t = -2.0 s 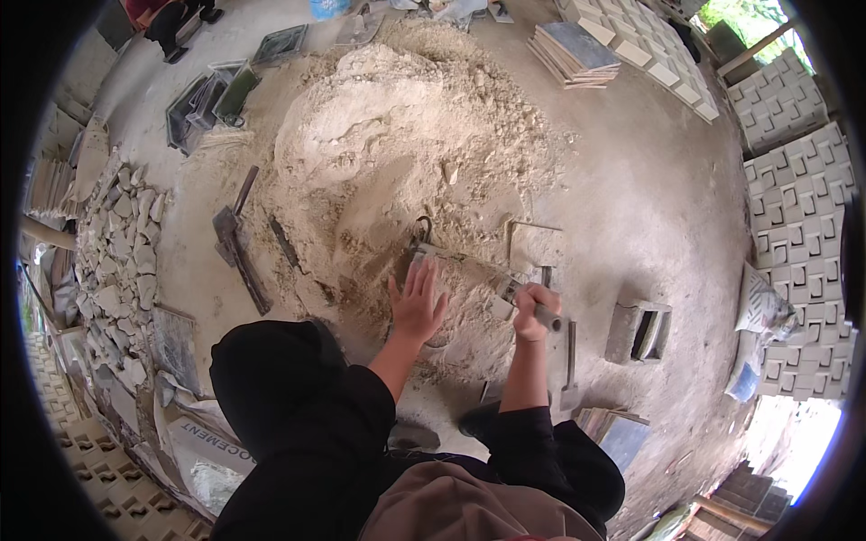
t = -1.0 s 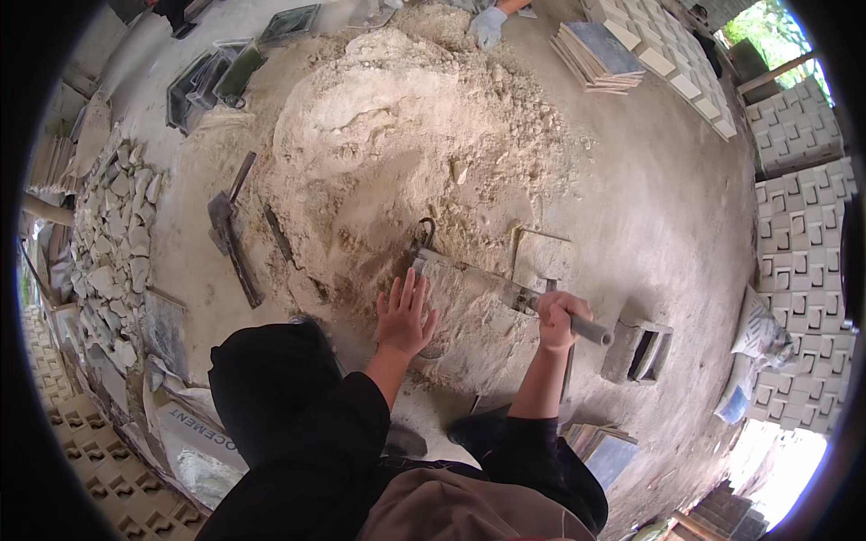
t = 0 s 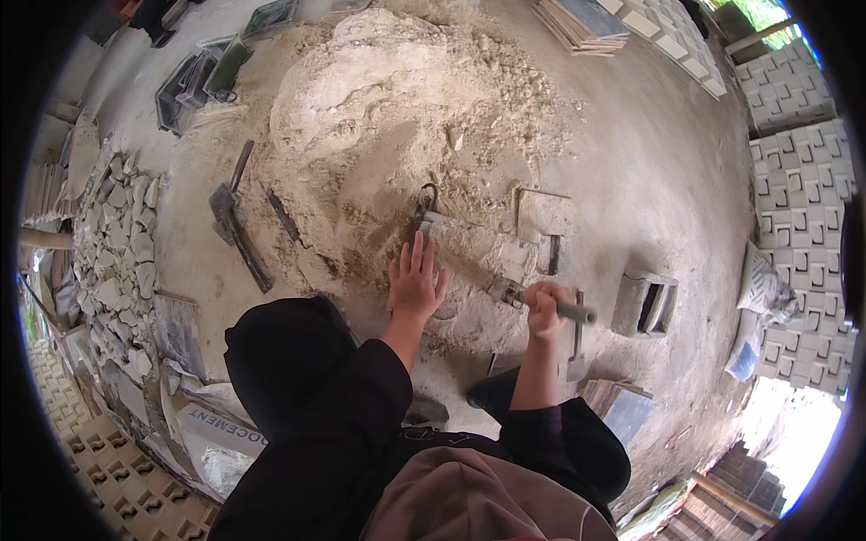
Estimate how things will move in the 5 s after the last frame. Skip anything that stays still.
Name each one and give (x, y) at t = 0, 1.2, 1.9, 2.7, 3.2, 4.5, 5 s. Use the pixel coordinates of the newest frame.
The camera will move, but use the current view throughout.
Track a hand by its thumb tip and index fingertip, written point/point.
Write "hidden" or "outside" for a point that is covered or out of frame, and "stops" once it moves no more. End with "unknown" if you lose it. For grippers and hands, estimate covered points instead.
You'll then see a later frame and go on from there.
metal tamper with pipe handle: (529, 299) (515, 352) (505, 346) (503, 299) (489, 254) (489, 242) (474, 239)
left hand: (442, 269)/(430, 239) (438, 263)/(427, 234) (437, 266)/(425, 237) (437, 265)/(428, 237) (439, 265)/(430, 237) (420, 251)/(419, 249) (420, 254)/(424, 260)
right hand: (542, 288)/(544, 302) (521, 350)/(520, 363) (500, 342)/(504, 352) (508, 292)/(509, 307) (494, 255)/(491, 265) (490, 234)/(489, 244) (474, 225)/(479, 234)

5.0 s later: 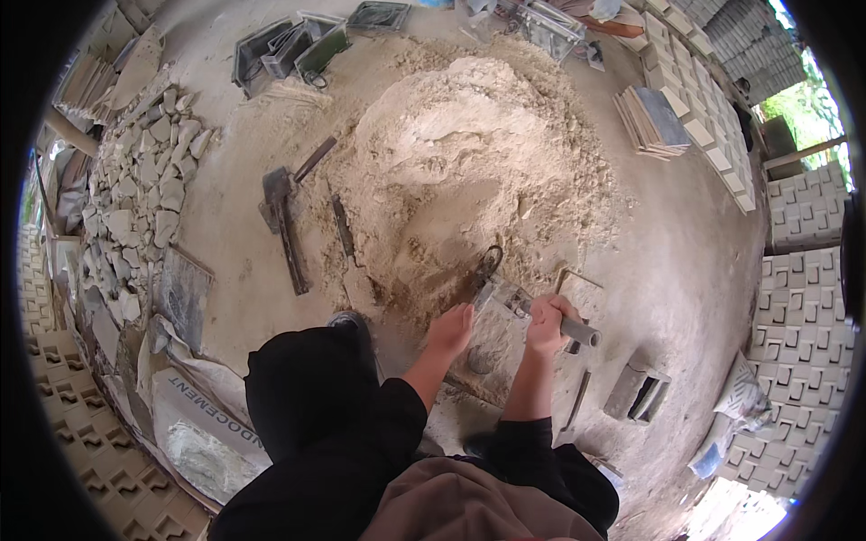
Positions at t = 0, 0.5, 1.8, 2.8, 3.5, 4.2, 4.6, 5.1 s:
metal tamper with pipe handle: (541, 316) (537, 304) (543, 311) (507, 367) (503, 404) (550, 402) (606, 415) (580, 402)
left hand: (470, 309)/(468, 314) (468, 306)/(466, 314) (467, 307)/(466, 313) (445, 290)/(465, 306) (444, 289)/(452, 297) (476, 313)/(470, 284) (515, 324)/(521, 293) (520, 354)/(533, 325)
right hand: (545, 304)/(547, 314) (546, 296)/(545, 301) (552, 298)/(548, 303) (506, 346)/(502, 354) (497, 376)/(491, 386) (549, 381)/(543, 393) (607, 411)/(598, 421) (585, 395)/(579, 400)

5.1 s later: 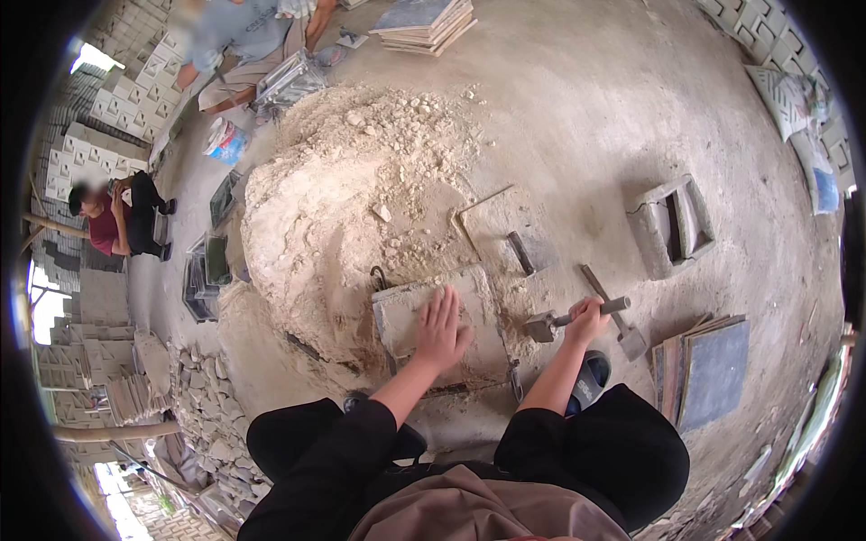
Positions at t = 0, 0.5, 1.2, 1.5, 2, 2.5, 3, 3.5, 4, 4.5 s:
metal tamper with pipe handle: (568, 319) (577, 300) (573, 280) stops
square plastering float with dark handle: (509, 237) (509, 237) (507, 229) (505, 226) (424, 232) (406, 243) (424, 221) (458, 277) (482, 310) (527, 239)
left hand: (470, 327)/(455, 295) (478, 372)/(472, 339) (429, 362)/(412, 334) (416, 357)/(391, 338) (423, 349)/(400, 343) (430, 349)/(401, 341) (426, 347)/(400, 339) (404, 335)/(401, 325) (433, 323)/(424, 301) (480, 350)/(463, 319)
right hand: (591, 297)/(587, 309) (588, 279)/(590, 282) (524, 245)/(537, 232) (521, 241)/(528, 228) (439, 227)/(440, 216) (418, 241)/(423, 232) (433, 221)/(436, 213) (476, 289)/(471, 266) (519, 343)/(502, 319) (545, 251)/(547, 231)

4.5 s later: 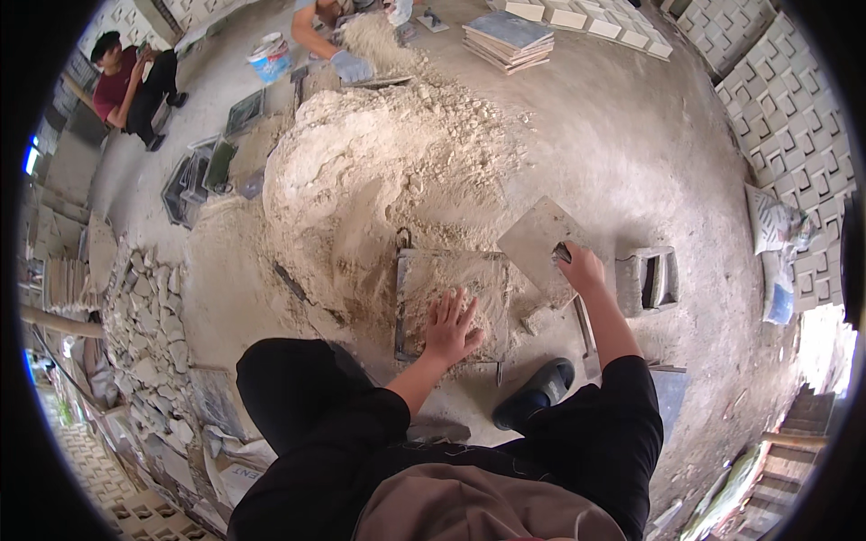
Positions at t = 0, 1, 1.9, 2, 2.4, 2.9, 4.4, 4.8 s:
metal tamper with pipe handle: (565, 295) (565, 295) (562, 301) (563, 303) (561, 312) (581, 325) (474, 362) (494, 364)
square plastering float with dark handle: (549, 248) (523, 236) stops
left hand: (479, 329)/(475, 297) (476, 315)/(476, 288) (427, 245)/(411, 225) (425, 241)/(410, 221) (449, 261)/(436, 235) (484, 326)/(485, 297) (434, 331)/(421, 303) (430, 331)/(421, 303)
right hand: (558, 262)/(563, 248) (555, 252)/(566, 243) (565, 290)/(575, 295) (567, 289)/(576, 294) (572, 284)/(570, 292) (583, 294)/(583, 312) (506, 354)/(509, 367) (525, 349)/(525, 363)

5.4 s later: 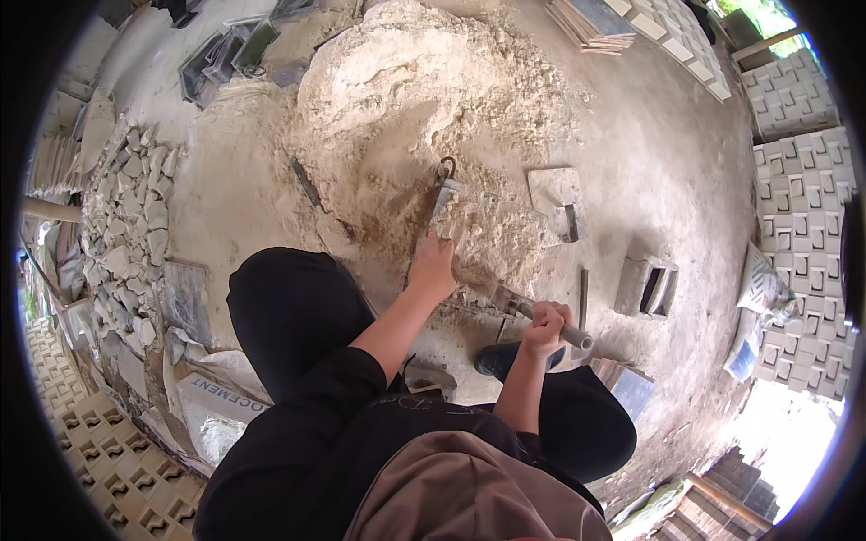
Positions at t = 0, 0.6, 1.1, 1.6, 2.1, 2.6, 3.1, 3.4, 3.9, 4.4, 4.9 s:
metal tamper with pipe handle: (533, 312) (501, 306) (489, 303) (473, 297) (447, 291) (452, 290) (464, 291) (456, 285) (460, 278) (463, 266) (461, 252)
left hand: (444, 277)/(451, 241) (435, 245)/(436, 223) (425, 226)/(429, 238) (419, 225)/(426, 241) (423, 223)/(427, 237) (414, 221)/(428, 234) (412, 220)/(428, 239) (413, 222)/(427, 239) (409, 221)/(424, 233) stops
right hand: (550, 310)/(545, 323) (508, 291)/(504, 305) (498, 288)/(495, 305) (480, 277)/(474, 293) (446, 276)/(452, 291) (454, 279)/(455, 296) (465, 275)/(462, 287) (455, 273)/(456, 284) (460, 267)/(456, 277) (469, 259)/(467, 269) (467, 237)/(462, 247)

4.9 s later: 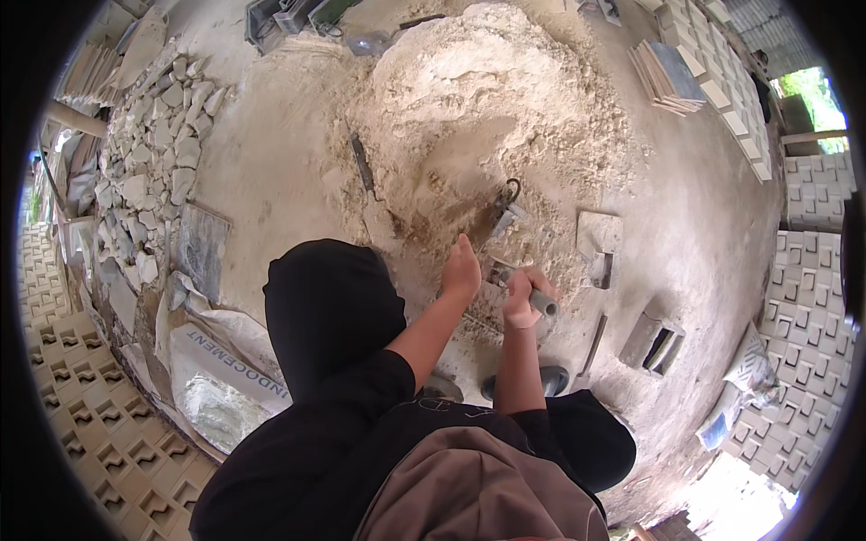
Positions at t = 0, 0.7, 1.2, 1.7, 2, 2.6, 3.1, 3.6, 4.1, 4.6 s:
metal tamper with pipe handle: (517, 287) (533, 262) (547, 249) (563, 243) (569, 246) (568, 261) (562, 295) (579, 264) stops
left hand: (462, 238)/(464, 249) (465, 241)/(467, 258) (470, 241)/(470, 258) (470, 243)/(468, 261) (471, 244)/(470, 262) (477, 245)/(469, 258) (478, 261)/(466, 259) stops
right hand: (526, 275)/(519, 282) (539, 255)/(538, 268) (554, 234)/(552, 247) (575, 224)/(569, 235) (580, 228)/(575, 237) (583, 241)/(579, 253) (576, 282)/(570, 294) (587, 253)/(580, 262) (590, 241)/(587, 253) (581, 254)/(574, 263)

